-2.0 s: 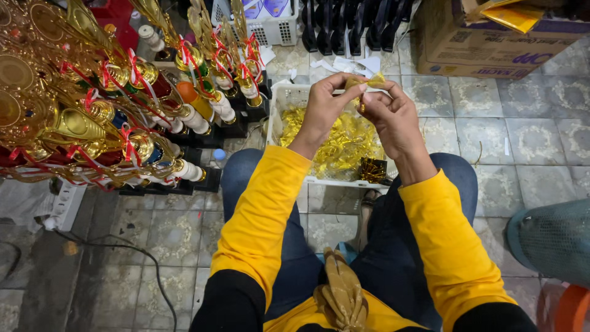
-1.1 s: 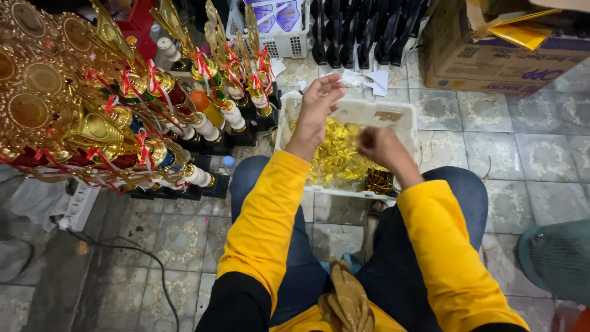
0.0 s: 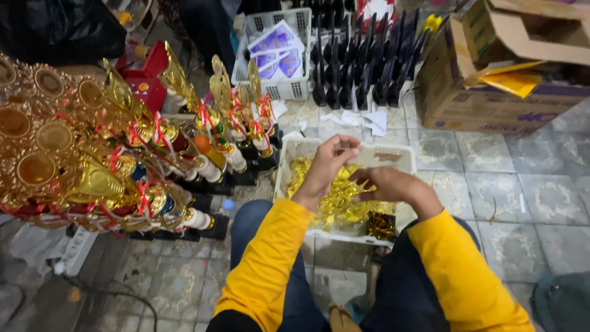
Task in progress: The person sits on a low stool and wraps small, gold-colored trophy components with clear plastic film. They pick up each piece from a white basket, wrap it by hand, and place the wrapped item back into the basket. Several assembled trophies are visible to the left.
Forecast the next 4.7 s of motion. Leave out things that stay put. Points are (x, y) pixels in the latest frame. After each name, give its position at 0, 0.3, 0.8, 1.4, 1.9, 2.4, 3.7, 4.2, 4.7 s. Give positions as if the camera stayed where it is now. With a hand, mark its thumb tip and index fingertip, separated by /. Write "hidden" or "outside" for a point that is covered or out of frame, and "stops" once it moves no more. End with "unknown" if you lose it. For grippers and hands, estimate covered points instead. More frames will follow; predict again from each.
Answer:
left hand: (358, 150)/(358, 142) (361, 150)/(360, 142) (353, 149)/(354, 142) (356, 151)/(356, 144) (354, 152)/(356, 145) (357, 153)/(358, 146) (364, 160)/(343, 119) (409, 195)/(390, 148) (336, 137)/(332, 123)
right hand: (353, 199)/(353, 183) (356, 198)/(356, 179) (355, 164)/(353, 128) (369, 190)/(367, 169) (408, 148)/(431, 112) (398, 139)/(429, 94) (445, 129)/(501, 98) (443, 115)/(489, 91) (406, 186)/(409, 166)

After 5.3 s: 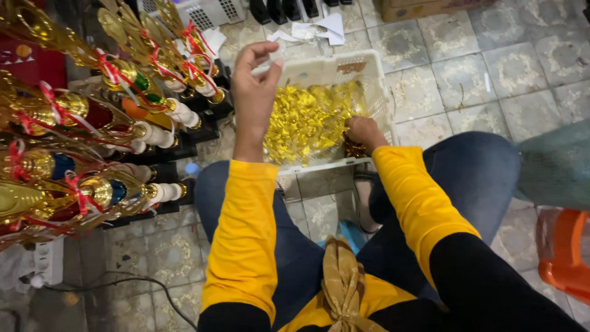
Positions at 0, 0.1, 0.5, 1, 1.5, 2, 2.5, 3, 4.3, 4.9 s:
sheer gold ribbon: hidden hidden hidden hidden (331, 103) (317, 32) (305, 37) (302, 50) (296, 27) (296, 23)
left hand: (280, 62)/(275, 49) (280, 70)/(276, 52) (308, 69)/(310, 53) (318, 71)/(317, 59) (324, 66)/(318, 53) (290, 55)/(297, 47) (293, 46)/(296, 24) (304, 54)/(297, 49) (293, 37)/(294, 36) (302, 41)/(297, 40)
right hand: (349, 131)/(348, 126) (338, 127)/(339, 121) (329, 129)/(329, 122) (335, 96)/(329, 78) (324, 91)/(305, 82) (335, 40)/(328, 10) (307, 41)/(308, 26) (306, 41)/(312, 28) (306, 45)/(307, 29) (307, 46)/(307, 26)

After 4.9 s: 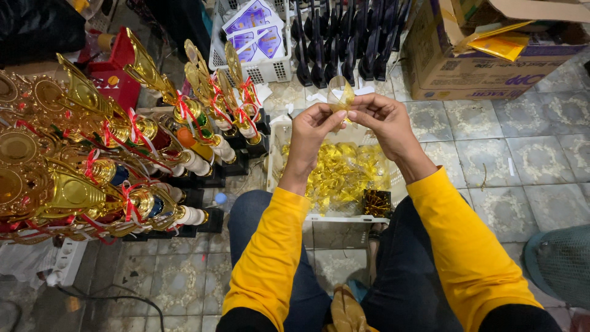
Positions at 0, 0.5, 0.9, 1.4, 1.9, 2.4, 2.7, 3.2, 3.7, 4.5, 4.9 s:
sheer gold ribbon: (343, 99) (346, 105) (345, 108) (345, 111) (344, 102) (349, 111) (347, 113) (345, 114) (342, 113) (350, 119) (359, 131)
left hand: (346, 112)/(342, 111) (355, 122)/(350, 119) (347, 118)/(346, 115) (348, 117)/(343, 116) (350, 116)/(345, 119) (352, 121)/(346, 119) (348, 120)/(340, 108) (347, 118)/(340, 118) (344, 118)/(337, 117) (355, 124)/(345, 124) (345, 134)/(346, 128)
right hand: (348, 115)/(351, 101) (350, 116)/(357, 74) (345, 116)/(350, 89) (352, 111)/(359, 86) (351, 111)/(361, 84) (348, 118)/(354, 87) (347, 119)/(351, 93) (366, 135)/(370, 127) (380, 195)/(379, 193) (402, 165)/(404, 164) (375, 135)/(373, 125)

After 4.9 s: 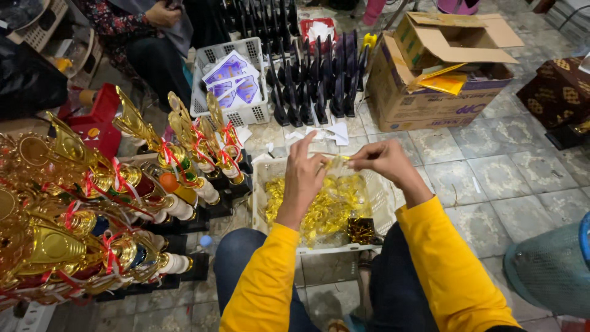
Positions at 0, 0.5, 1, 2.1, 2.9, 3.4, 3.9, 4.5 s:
sheer gold ribbon: (336, 163) (329, 166) (327, 161) (322, 150) (326, 151) (336, 158) (341, 164) (342, 163)
gold twist tie: (345, 159) (340, 157) (333, 155) (326, 156) (330, 162) (338, 169) (343, 178) (347, 176)
left hand: (324, 168)/(325, 162) (317, 172)/(322, 169) (319, 164)/(322, 164) (324, 153)/(319, 153) (325, 152)/(321, 153) (333, 165)/(330, 162) (337, 168)/(332, 166) (341, 169)/(340, 165)
right hand: (351, 166)/(348, 158) (346, 179)/(340, 159) (338, 159)/(338, 152) (325, 158)/(327, 150) (335, 165)/(346, 149) (340, 175)/(337, 166) (344, 176)/(346, 174) (353, 168)/(347, 167)

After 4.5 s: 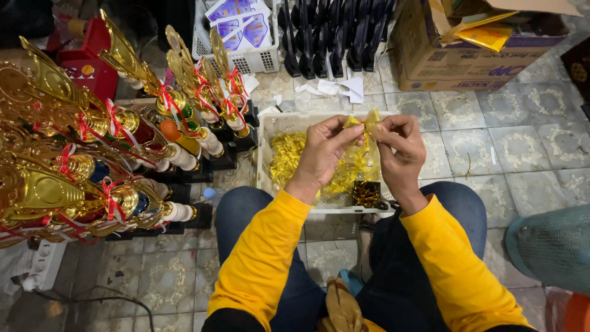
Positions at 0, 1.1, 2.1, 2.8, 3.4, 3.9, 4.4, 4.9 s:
sheer gold ribbon: (363, 123) (358, 118) (356, 124) (356, 127) (364, 122) (363, 127) (364, 123) (383, 144)
gold twist tie: (367, 138) (357, 124) (359, 127) (358, 125) (364, 125) (362, 126) (361, 127) (366, 126)
left hand: (361, 129)/(360, 125) (356, 121)/(355, 118) (353, 122)/(355, 120) (355, 121)/(357, 120) (364, 132)/(367, 128) (358, 124)/(355, 108) (358, 133)/(360, 128) (358, 133)/(369, 138)
right hand: (375, 129)/(369, 128) (356, 133)/(360, 123) (358, 135)/(374, 120) (364, 127)/(361, 126) (372, 126)/(370, 126) (370, 127)/(365, 127) (367, 128)/(364, 134) (389, 112)/(368, 117)

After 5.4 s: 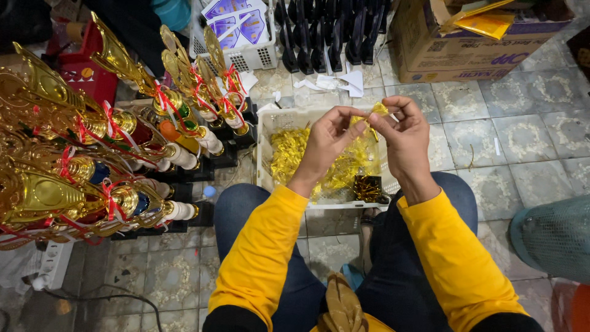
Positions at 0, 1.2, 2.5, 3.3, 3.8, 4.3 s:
gold twist tie: (367, 118) (355, 128) hidden hidden hidden hidden
left hand: (365, 125)/(365, 114) (351, 120)/(348, 117) (319, 110)/(302, 92) (315, 102)/(307, 87) (317, 107)/(317, 100) (334, 124)/(340, 108)
right hand: (373, 116)/(386, 101) (360, 122)/(366, 110) (363, 168)/(362, 163) (341, 158)/(336, 149) (354, 106)/(340, 106) (368, 103)/(368, 81)

